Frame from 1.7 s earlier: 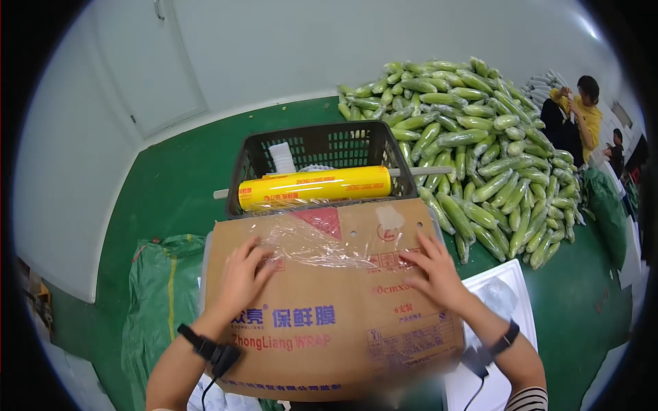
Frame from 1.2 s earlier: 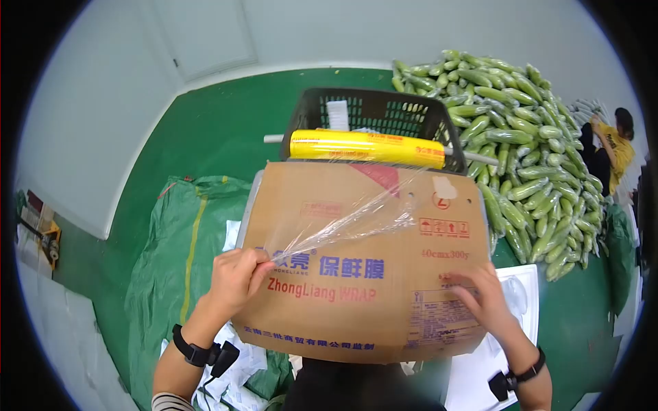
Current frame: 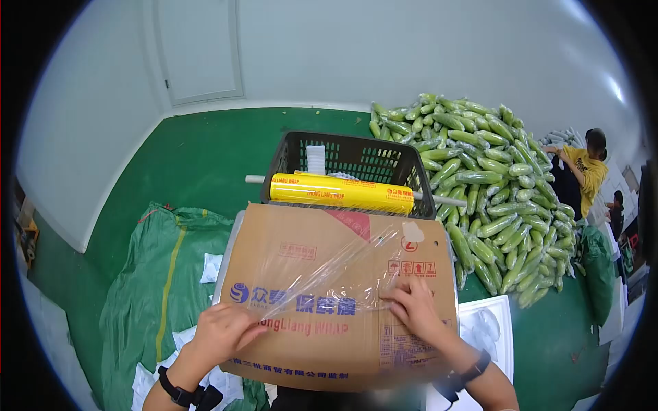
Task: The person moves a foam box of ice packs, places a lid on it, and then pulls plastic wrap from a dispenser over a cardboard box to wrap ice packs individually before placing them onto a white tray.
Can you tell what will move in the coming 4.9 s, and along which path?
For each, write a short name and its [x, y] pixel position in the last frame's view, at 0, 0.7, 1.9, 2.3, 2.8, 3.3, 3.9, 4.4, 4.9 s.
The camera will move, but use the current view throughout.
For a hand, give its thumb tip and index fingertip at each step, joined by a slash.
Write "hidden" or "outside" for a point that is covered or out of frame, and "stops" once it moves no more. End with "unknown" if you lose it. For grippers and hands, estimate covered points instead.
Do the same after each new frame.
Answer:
white ice pack with blue print: hidden hidden [158, 285] [351, 274] [349, 271] [349, 271] [361, 284] [351, 313] [342, 298]
left hand: [261, 326]/[256, 321] [229, 396]/[227, 377] [126, 301]/[158, 262] [329, 312]/[359, 265] [277, 386]/[294, 360] [262, 342]/[247, 335] [342, 271]/[355, 253] [331, 273]/[346, 264] [327, 269]/[335, 241]
right hand: [392, 308]/[388, 292] [419, 374]/[421, 371] [414, 378]/[415, 374] [414, 378]/[416, 375] [434, 382]/[433, 378] [467, 360]/[469, 351] [375, 315]/[368, 284] [364, 308]/[360, 302] [362, 332]/[332, 290]

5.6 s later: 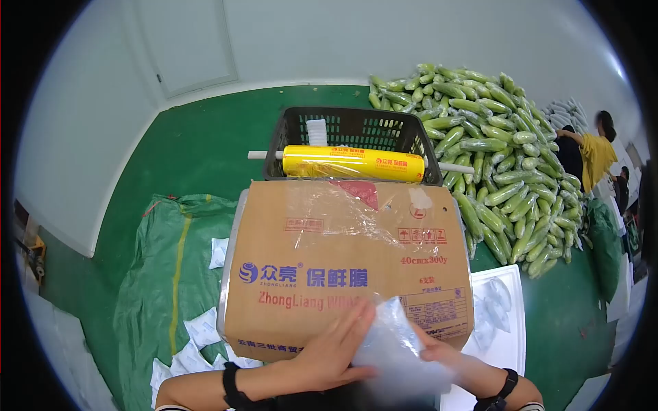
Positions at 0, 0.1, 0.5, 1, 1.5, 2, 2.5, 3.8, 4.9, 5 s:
white ice pack with blue print: [399, 351] [389, 358] [360, 320] [410, 238] [400, 292] [510, 362] [491, 379] stops
left hand: [363, 358]/[357, 299] [362, 375]/[364, 319] [328, 306]/[345, 305] [364, 285]/[369, 257] [396, 354]/[388, 298] [296, 354]/[290, 314] [193, 269]/[188, 237] [253, 158]/[256, 152] [237, 158]/[233, 142] [244, 160]/[241, 138]
right hand: [415, 356]/[394, 322] [399, 369]/[380, 325] [460, 326]/[423, 283] [448, 280]/[417, 236] [471, 303]/[451, 272] [507, 367]/[501, 366] [554, 302]/[564, 299] [481, 165]/[473, 169] [461, 168]/[462, 167] [464, 174]/[465, 170]

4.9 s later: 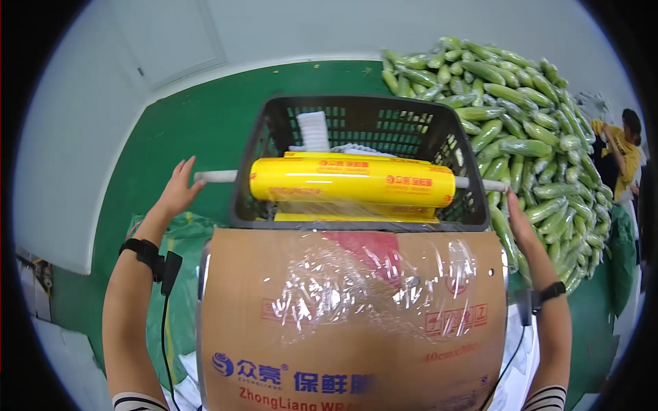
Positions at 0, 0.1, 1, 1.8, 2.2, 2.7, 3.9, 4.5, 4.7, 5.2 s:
white ice pack with blue print: hidden hidden hidden outside [250, 400] outside [372, 402] [372, 402] [374, 388] outside
left hand: [201, 183]/[196, 160] [202, 194]/[195, 162] [245, 347]/[243, 342] outside [265, 403]/[228, 385] outside outside [302, 379]/[301, 351] [355, 373]/[369, 344] [335, 407]/[349, 384]
right hand: [512, 194]/[509, 186] [516, 204]/[515, 193] [474, 326]/[476, 320] outside outside outside outside [440, 371]/[450, 355] [400, 400]/[379, 393] outside/[372, 384]

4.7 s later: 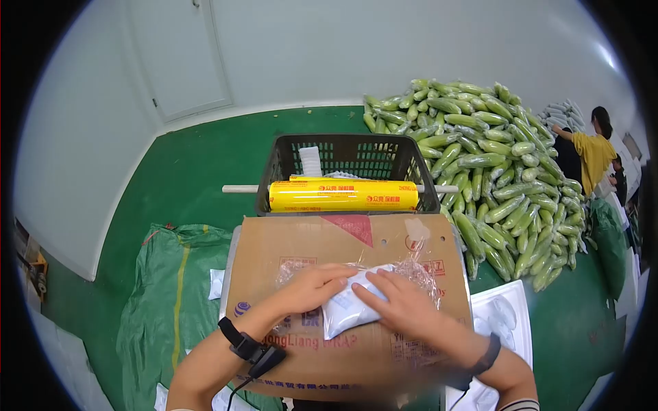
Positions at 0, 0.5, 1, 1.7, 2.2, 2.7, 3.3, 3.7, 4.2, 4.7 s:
white ice pack with blue print: [359, 301] [355, 328] [351, 340] [358, 406] [383, 397] [390, 333] [520, 358] [485, 383] stops
left hand: [344, 288]/[353, 274] [332, 314]/[341, 298] [328, 311]/[337, 312] [329, 285]/[339, 245] [366, 406]/[362, 349] [348, 344]/[370, 321] [302, 375]/[300, 337] [288, 316]/[284, 285] [240, 293]/[239, 293] [238, 380]/[223, 355]
right hand: [380, 316]/[360, 293] [369, 335]/[356, 295] [375, 342]/[352, 319] outside/[344, 390] [392, 408]/[380, 373] outside/[386, 342] [508, 365]/[514, 358] [477, 338]/[486, 315] [460, 287]/[461, 286] [439, 374]/[441, 372]

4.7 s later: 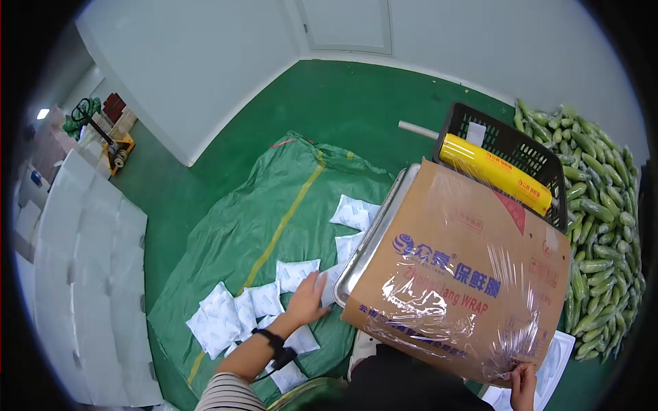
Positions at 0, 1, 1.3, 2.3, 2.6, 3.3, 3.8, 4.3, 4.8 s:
white ice pack with blue print: [332, 285] [512, 258] [516, 253] [509, 269] [501, 308] [476, 366] [495, 387] [531, 333] [577, 338]
left hand: [329, 311]/[331, 280] [496, 286]/[534, 251] [437, 343]/[468, 304] [504, 258]/[513, 247] [506, 268]/[510, 278] [479, 256]/[499, 225] [475, 402]/[504, 352] [500, 318]/[494, 306] [530, 362]/[545, 318]
right hand: [516, 372]/[516, 371] [512, 375]/[514, 374] [515, 378]/[520, 375] [521, 290]/[527, 265] [513, 325]/[508, 290] [495, 387]/[476, 340] [520, 390]/[483, 362] [580, 370]/[567, 330] [566, 356]/[566, 345]

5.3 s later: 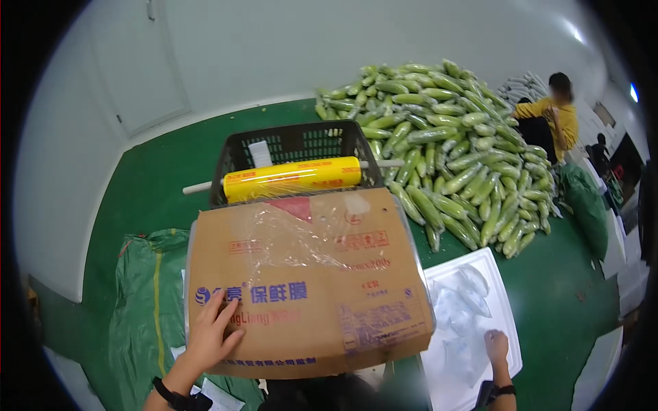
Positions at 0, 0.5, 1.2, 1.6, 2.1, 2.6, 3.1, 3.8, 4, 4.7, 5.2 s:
white ice pack with blue print: [185, 280] [185, 280] [185, 280] [192, 279] [186, 328] [142, 334] [292, 237] [298, 280] [298, 280] [304, 317] [282, 299]
left hand: [240, 332]/[234, 301] [235, 257]/[233, 248] [194, 356]/[186, 341] [204, 294]/[201, 265] [198, 345]/[186, 317] [156, 346]/[137, 323] [283, 269]/[305, 220] [222, 363]/[196, 358] [232, 242]/[215, 238] [290, 296]/[306, 283] [286, 265]/[292, 236]
right hand: [484, 334]/[489, 333] [368, 243]/[367, 238] [383, 340]/[385, 340] [377, 340]/[381, 340] [372, 341]/[376, 341] [383, 347]/[384, 341] [380, 363]/[378, 344] [394, 355]/[412, 338] [359, 242]/[374, 229] [335, 324]/[314, 299] [318, 330]/[280, 293]

